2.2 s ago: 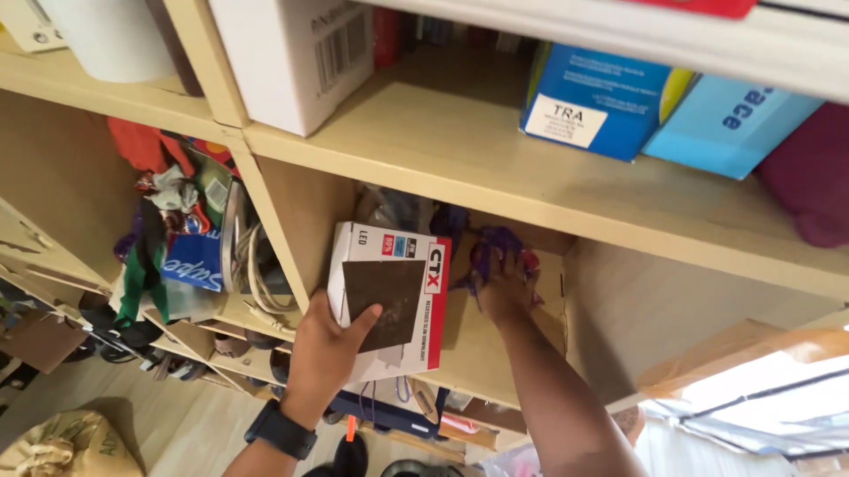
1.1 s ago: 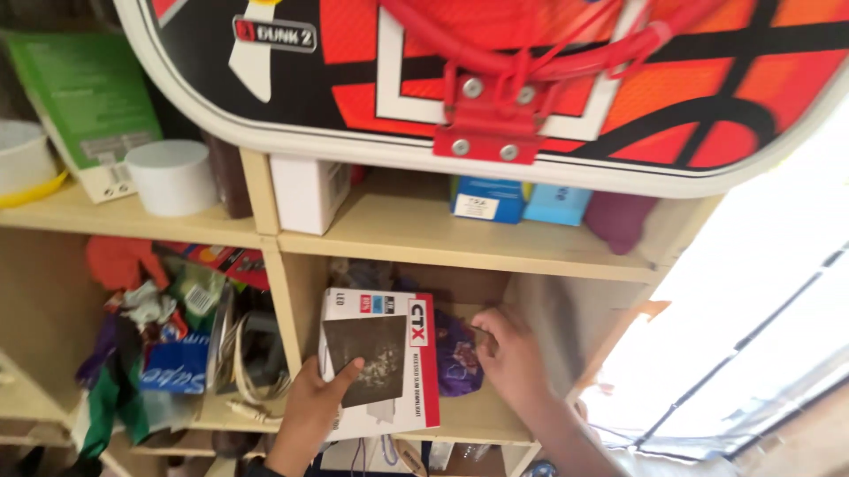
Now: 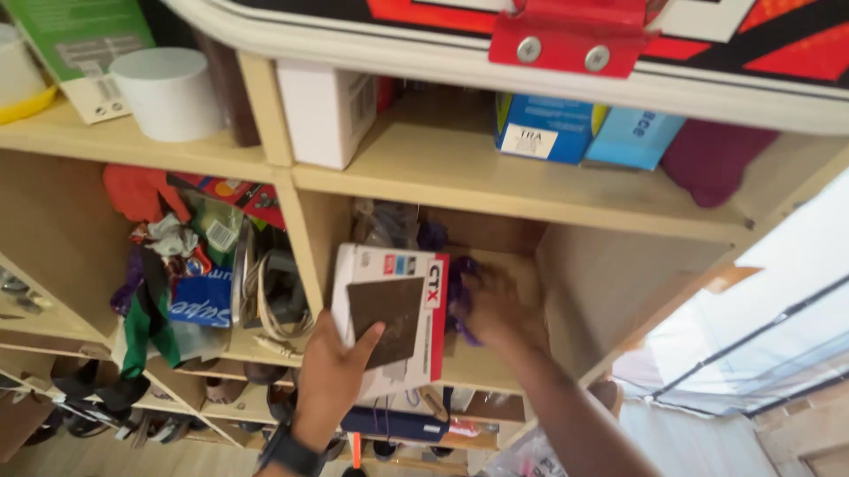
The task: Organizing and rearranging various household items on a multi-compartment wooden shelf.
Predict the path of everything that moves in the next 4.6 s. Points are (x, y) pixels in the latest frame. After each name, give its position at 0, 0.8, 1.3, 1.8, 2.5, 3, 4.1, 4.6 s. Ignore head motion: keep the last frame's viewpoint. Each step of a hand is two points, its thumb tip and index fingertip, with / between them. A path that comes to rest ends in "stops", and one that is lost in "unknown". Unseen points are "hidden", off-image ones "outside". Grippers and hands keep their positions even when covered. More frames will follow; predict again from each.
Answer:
white and red CTX LED box: (393, 318) (372, 353) (384, 362) (383, 375) (373, 376) (373, 375) (387, 356) (423, 355)
dark sandpaper sheet: (386, 321) (368, 348) (374, 362) (370, 376) (365, 384) (365, 376) (379, 364) (403, 357)
purple patterned cloth: (463, 297) (501, 284) (505, 384) (480, 372) (479, 298) (512, 295) (476, 392) (444, 363)
left hand: (380, 326)/(352, 320) (358, 354)/(334, 345) (364, 365)/(339, 360) (359, 381)/(334, 369) (354, 392)/(319, 367) (355, 378)/(323, 361) (365, 368)/(333, 363) (386, 358)/(385, 353)
right hand: (452, 305)/(457, 276) (488, 301)/(497, 283) (508, 384)/(509, 363) (466, 381)/(456, 363) (442, 288)/(438, 267) (500, 320)/(504, 298) (459, 347)/(463, 332) (456, 356)/(449, 342)

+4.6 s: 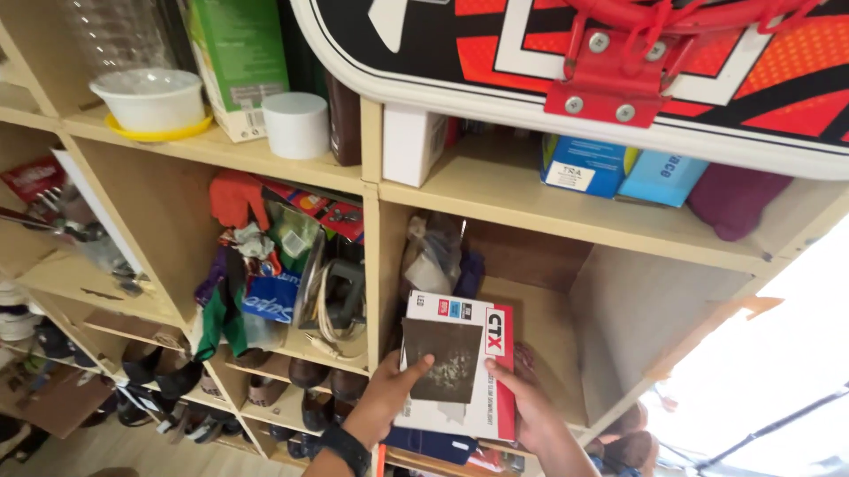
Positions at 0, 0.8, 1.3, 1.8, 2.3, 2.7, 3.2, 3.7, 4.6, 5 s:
white and red CTX LED box: (458, 367) (505, 356) (557, 301) stops
dark sandpaper sheet: (442, 360) (485, 344) (449, 352) (430, 365) (417, 371) (381, 373) (263, 337) (191, 363) (335, 385) (357, 397)
flat green package: hidden hidden hidden hidden hidden hidden (336, 190) (373, 201) (560, 347) (559, 293)
left hand: (428, 357)/(425, 356) (469, 332)/(458, 312) (427, 332)/(418, 322) (412, 348)/(398, 336) (397, 356)/(380, 341) (360, 362)/(343, 351) (235, 333)/(218, 332) (161, 357)/(150, 350) (307, 371)/(301, 357) (329, 392)/(321, 376)
right hand: (490, 364)/(484, 354) (544, 361)/(561, 341) (560, 275)/(582, 246) (576, 268)/(586, 244) (409, 260)/(426, 230) (422, 255)/(440, 232) (323, 219)/(324, 206) (358, 163)/(352, 166) (586, 377)/(587, 361) (565, 308)/(579, 290)

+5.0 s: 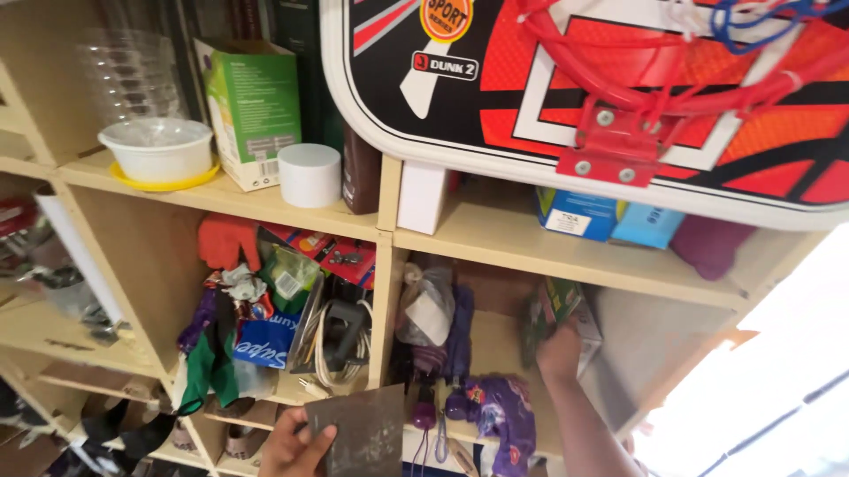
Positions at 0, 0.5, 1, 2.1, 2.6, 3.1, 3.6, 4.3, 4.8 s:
white and red CTX LED box: (585, 334) (585, 334) (585, 334) (569, 334) (559, 330) (549, 333) (544, 303) stops
dark sandpaper sheet: (358, 432) (351, 440) (439, 425) hidden hidden (524, 383) (472, 388) (233, 409) (209, 372)
flat green package: (549, 315) (557, 310) (575, 335) (593, 342) (588, 316) (582, 290) stops
flat red packet: (328, 253) (328, 253) (328, 253) (328, 253) (328, 253) (328, 253) (328, 253) (335, 238) (240, 225)
left hand: (330, 429)/(320, 412) (320, 431)/(309, 418) (418, 406)/(409, 387) (547, 339)/(563, 319) (548, 336)/(540, 315) (523, 342)/(525, 317) (457, 369)/(452, 345) (203, 396)/(200, 376) (182, 368)/(172, 352)
right hand: (555, 329)/(567, 312) (548, 294)/(579, 269) (607, 315)/(622, 281) (603, 310)/(610, 294) (583, 310)/(584, 302) (561, 323)/(554, 298) (497, 345)/(503, 346) (291, 243)/(302, 220) (312, 261)/(288, 221)

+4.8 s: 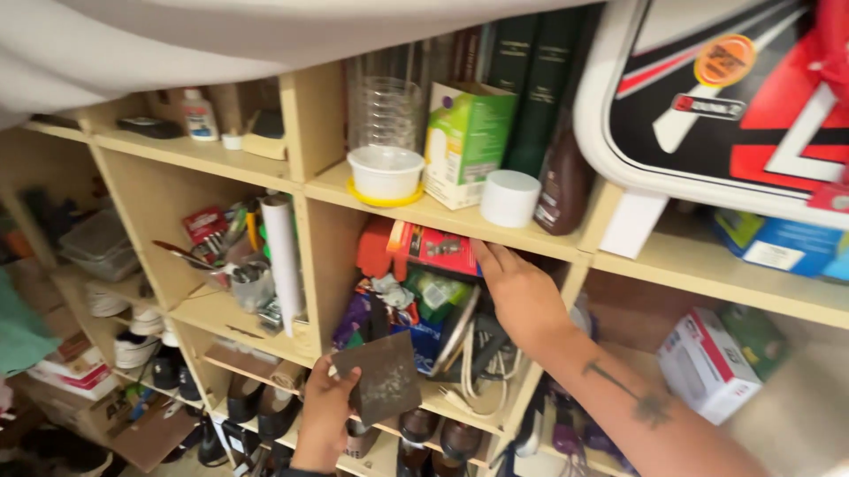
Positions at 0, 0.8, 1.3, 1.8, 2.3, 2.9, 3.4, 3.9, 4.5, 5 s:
white and red CTX LED box: (707, 364) (707, 364) (743, 385) (712, 377) (717, 381) (725, 379) (722, 382) (727, 385) (699, 378) (715, 373)
dark sandpaper sheet: (379, 378) (562, 448) (697, 463) (677, 446) (682, 446) (692, 447) (691, 453) (696, 457) (670, 463) (604, 447)
flat red packet: (440, 249) (719, 465) (845, 447) (801, 407) (744, 375) (744, 365) (745, 359) (751, 394) (771, 353) (771, 353)
left hand: (360, 370)/(350, 354) (551, 427)/(568, 410) (709, 421)/(728, 385) (691, 403)/(712, 370) (687, 400)/(716, 370) (697, 402)/(724, 367) (695, 408)/(723, 371) (708, 419)/(731, 374) (673, 414)/(671, 380) (583, 415)/(586, 414)
right hand: (505, 287)/(486, 249) outside/(777, 471) outside (832, 436)/(843, 394) (749, 399)/(746, 374) (746, 385)/(752, 370) (748, 359)/(748, 351) (766, 356)/(764, 337) (692, 380)/(697, 380) (627, 420)/(626, 424)

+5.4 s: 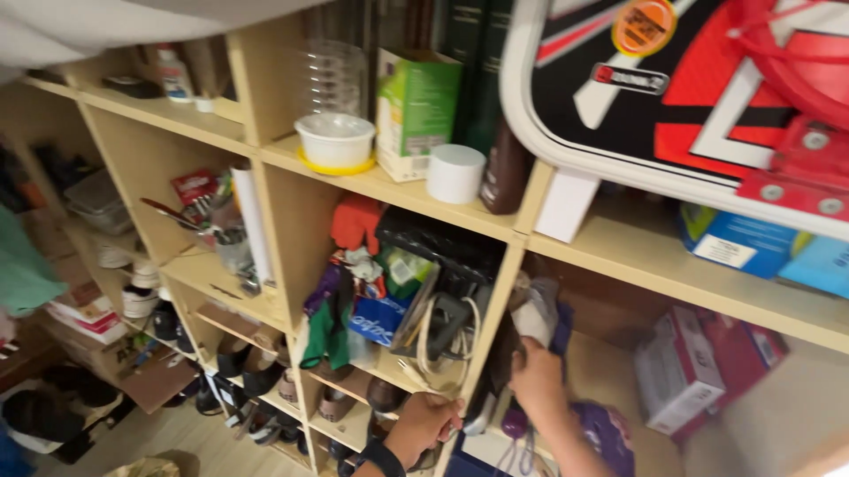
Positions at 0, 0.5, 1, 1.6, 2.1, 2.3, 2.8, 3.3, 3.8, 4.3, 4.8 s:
black plastic bag bundle: (442, 246) (442, 246) (446, 245) (374, 221) (357, 317) (392, 343) (456, 408) (446, 450) (438, 394) outside (459, 409)
left hand: (459, 401)/(457, 423) (401, 327)/(391, 294) (414, 225)/(412, 235) (368, 231)/(378, 218) (357, 347)/(358, 334) (386, 386)/(378, 357) (379, 438)/(372, 413) (429, 449)/(428, 419) (444, 436)/(437, 409) outside/(439, 452) (451, 381)/(444, 355)
right hand: (514, 351)/(516, 340) (499, 359)/(501, 329) (502, 341)/(502, 316) (441, 242)/(421, 198) (445, 347)/(425, 291) (436, 378)/(464, 337) (468, 424)/(478, 397) (474, 416)/(463, 416) (436, 471)/(444, 427) (464, 427)/(474, 413) (461, 363)/(474, 345)

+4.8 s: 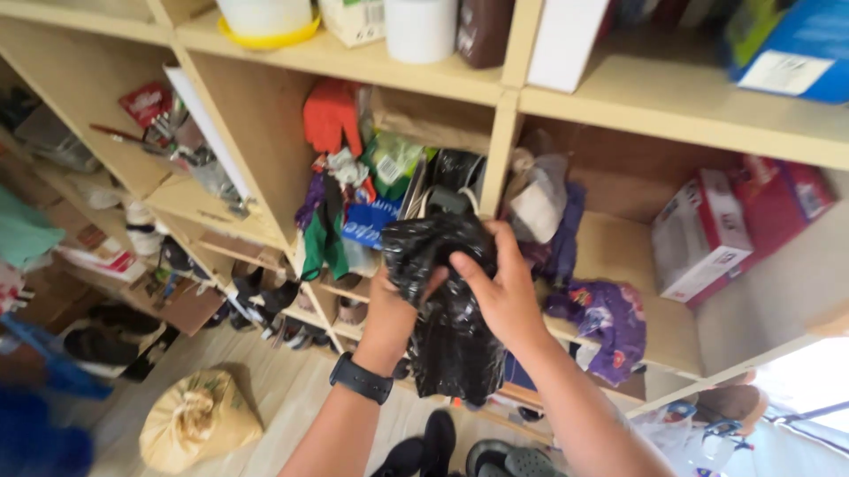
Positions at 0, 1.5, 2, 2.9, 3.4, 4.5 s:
black plastic bag bundle: (448, 302) (636, 328) (636, 257) (612, 207) (571, 225) (562, 271)
left hand: (450, 276)/(441, 250) (643, 332)/(627, 301) (600, 245)/(562, 213) (558, 219)/(567, 175) (590, 198)/(543, 162) (567, 283)/(562, 253)
right hand: (457, 255)/(473, 235) (678, 313)/(665, 301) (667, 263)/(667, 248) (630, 170)/(658, 140) (580, 212)/(592, 173) (595, 276)/(592, 252)

